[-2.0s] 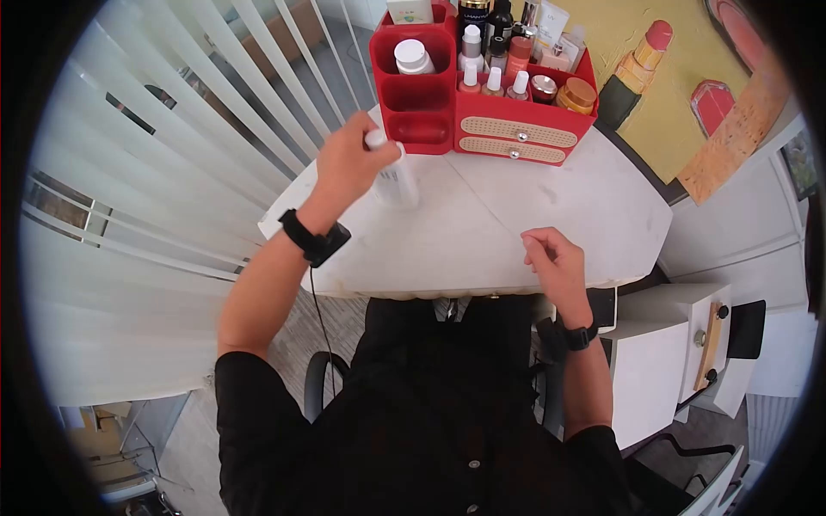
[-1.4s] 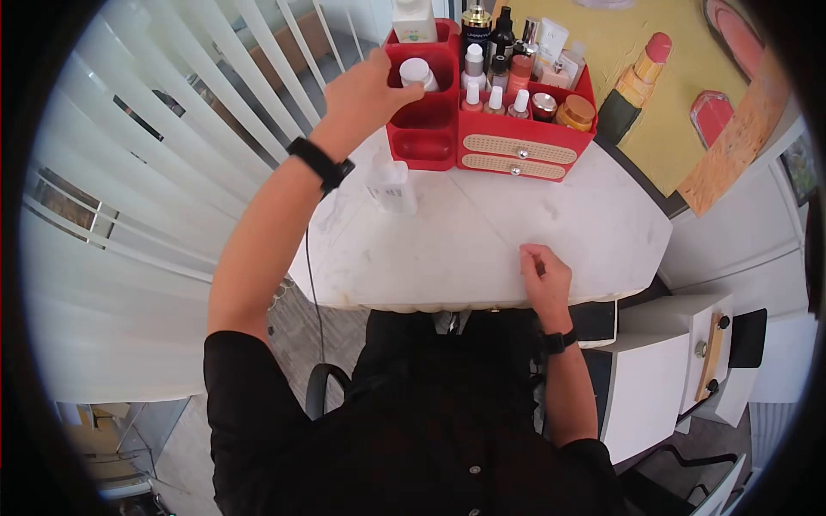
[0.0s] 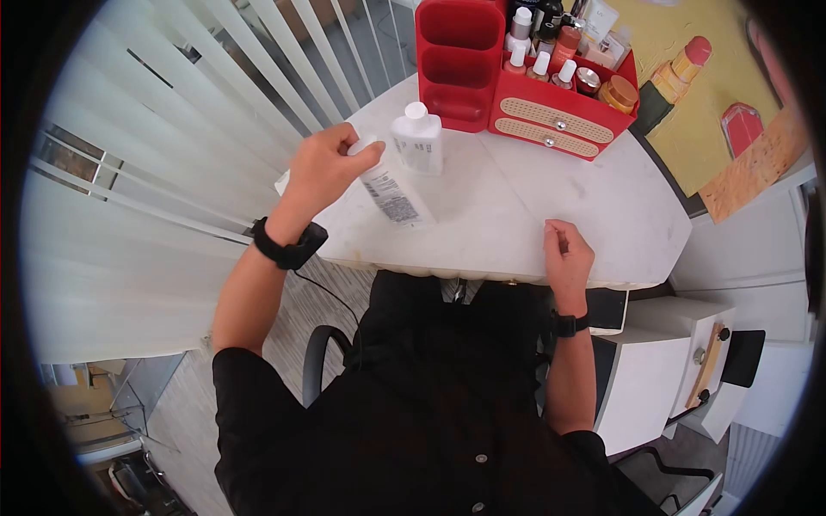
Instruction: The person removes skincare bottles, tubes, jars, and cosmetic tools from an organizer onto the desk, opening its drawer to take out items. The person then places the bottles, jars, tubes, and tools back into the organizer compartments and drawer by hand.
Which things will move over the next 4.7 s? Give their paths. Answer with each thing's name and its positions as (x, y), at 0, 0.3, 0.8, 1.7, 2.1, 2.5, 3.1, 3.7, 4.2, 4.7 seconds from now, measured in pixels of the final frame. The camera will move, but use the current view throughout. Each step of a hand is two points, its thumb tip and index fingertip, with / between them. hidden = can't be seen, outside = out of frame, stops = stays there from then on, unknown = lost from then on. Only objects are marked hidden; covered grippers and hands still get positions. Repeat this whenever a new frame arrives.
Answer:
white cream tube: (388, 187) (391, 179) (409, 158) (442, 202) (423, 194) stops
white bottle with green logo: outside outside outside outside outside outside outside (361, 36) (392, 97) (395, 97)
left hand: (375, 147)/(347, 157) (371, 141)/(345, 157) (388, 135)/(380, 125) (401, 229)/(395, 202) (380, 213)/(379, 184) (364, 161)/(369, 133) outside (371, 38)/(356, 5) (404, 119)/(394, 91) (374, 142)/(375, 114)

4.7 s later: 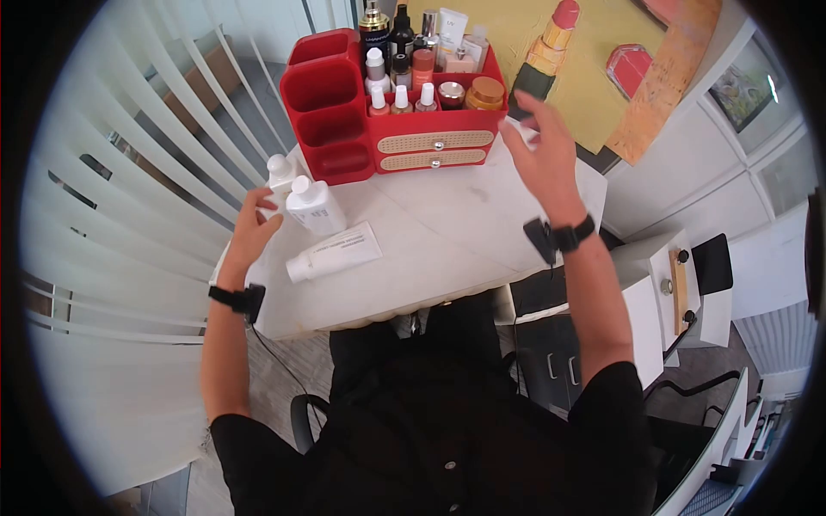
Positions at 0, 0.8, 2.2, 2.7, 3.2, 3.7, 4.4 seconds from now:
amber jar with gold lid: (485, 93) (536, 120) (527, 190) stops
dark red jar with silver lid: (450, 94) (450, 94) (515, 114) (508, 175) stops
yellowish nail polish bottle with white cap: (401, 101) (401, 101) (401, 101) (401, 101) (401, 101) (400, 99) (366, 139)
clear nail polish bottle with white cap: (426, 98) (426, 98) (426, 98) (426, 98) (426, 98) (425, 93) (396, 155)
left hand: (279, 220)/(273, 192) (270, 275)/(269, 269) (273, 280)/(270, 275) stops
right hand: (504, 127)/(516, 101) (529, 124)/(549, 93) (510, 114)/(524, 90) (507, 173)/(510, 160) (483, 136)/(491, 115) (403, 108)/(409, 84) (379, 130)/(383, 115)

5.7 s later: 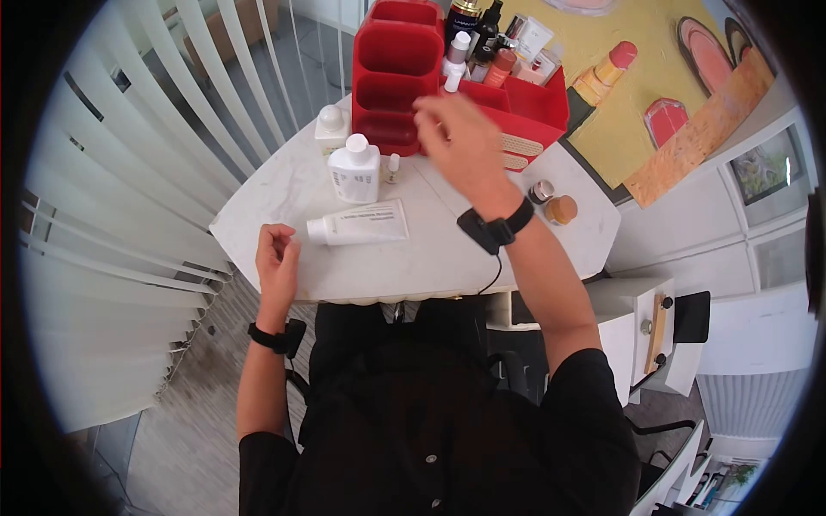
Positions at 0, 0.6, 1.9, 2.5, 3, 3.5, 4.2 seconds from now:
pink nail polish bottle with white cap: (452, 83) (449, 119) (409, 164) stops
dropper bottle with black cap: (480, 64) (480, 64) (482, 62) (549, 72) (548, 205) (546, 200) (545, 199)
coral cosmetic bottle: (499, 68) (499, 68) hidden (560, 105) (550, 225) (548, 222) (561, 228)
right hand: (418, 128)/(420, 107) (457, 109)/(465, 102) (479, 65)/(493, 46) (568, 79)/(579, 76) (549, 208)/(560, 203) (542, 205)/(556, 190) (532, 102)/(546, 89)

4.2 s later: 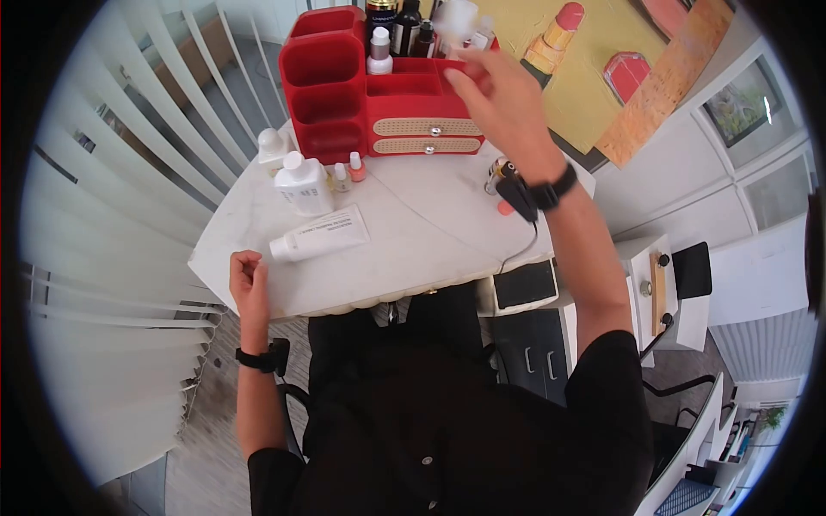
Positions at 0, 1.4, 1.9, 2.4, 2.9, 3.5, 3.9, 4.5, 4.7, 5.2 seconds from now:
white pump bottle with silver collar: (379, 52) (541, 208) stops
red drawer with rattan front: (431, 128) (431, 128) (431, 128) (429, 138) (436, 174) stops
round powder jar with black lid: hidden hidden hidden hidden (459, 137) (456, 136) (499, 165) (518, 234) stops
right hand: (455, 79)/(470, 63) (538, 207)/(550, 203) (496, 175)/(504, 170) (432, 140)/(446, 141) (457, 155)/(478, 143) (449, 137)/(472, 120) (489, 173)/(513, 152) (506, 248)/(528, 233) (509, 242)/(529, 227) (394, 152)/(413, 138)

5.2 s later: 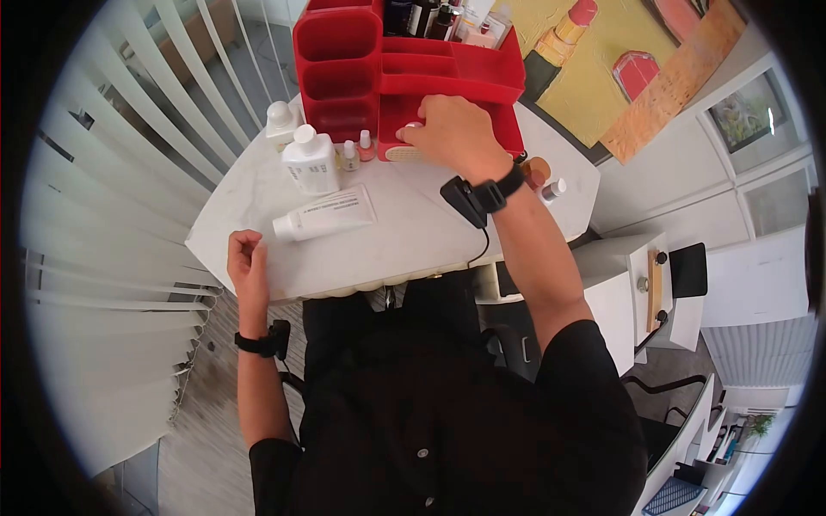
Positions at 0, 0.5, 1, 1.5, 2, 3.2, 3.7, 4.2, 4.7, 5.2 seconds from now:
red drawer with rattan front: (407, 154) (407, 154) (407, 154) (407, 154) (444, 156) (445, 110) stops
red drawer with rattan front: hidden hidden hidden hidden hidden (436, 134) (439, 165) stops
small blue jar with white lid: (412, 128) (511, 159) (545, 219) (540, 215) (535, 211) stops
right hand: (408, 132)/(427, 119) (512, 173)/(522, 152) (541, 225)/(548, 207) (540, 202)/(549, 185) (450, 169)/(454, 161) (438, 137)/(450, 137) (458, 142)/(470, 145) (446, 146)/(459, 137) stops

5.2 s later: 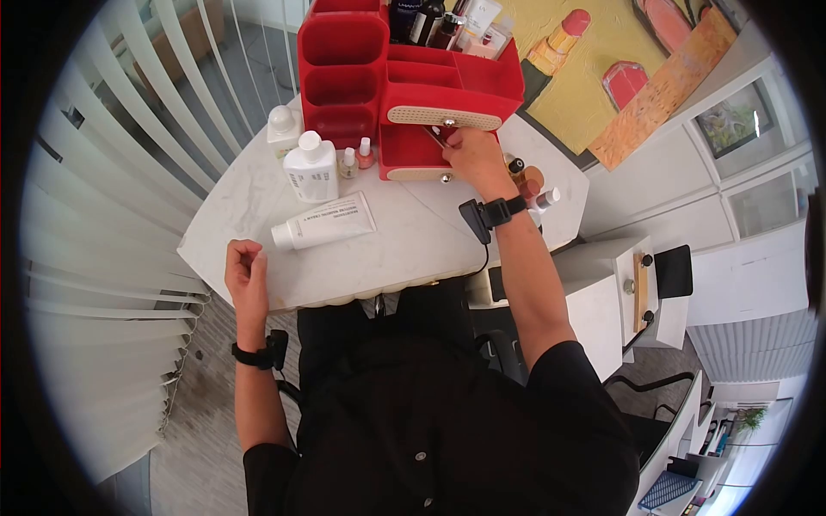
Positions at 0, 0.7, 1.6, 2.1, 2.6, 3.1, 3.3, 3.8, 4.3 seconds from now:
red drawer with rattan front: (438, 175) (438, 175) (438, 175) (442, 176) (436, 144) (439, 137) stops
slim gold cosmetic tools: (439, 138) (447, 165) (442, 203) stops
pale pink perfume bottle: (481, 46) (481, 46) (481, 46) (481, 46) (481, 46) (481, 46) (481, 46) (478, 40) (483, 154)
right hand: (448, 152)/(452, 145) (471, 193)/(472, 182) (441, 218)/(448, 210) (451, 197)/(456, 191) (443, 154)/(448, 144) (487, 101)/(490, 92) (504, 36)/(510, 32) (484, 24)/(496, 29) (493, 134)/(500, 141)

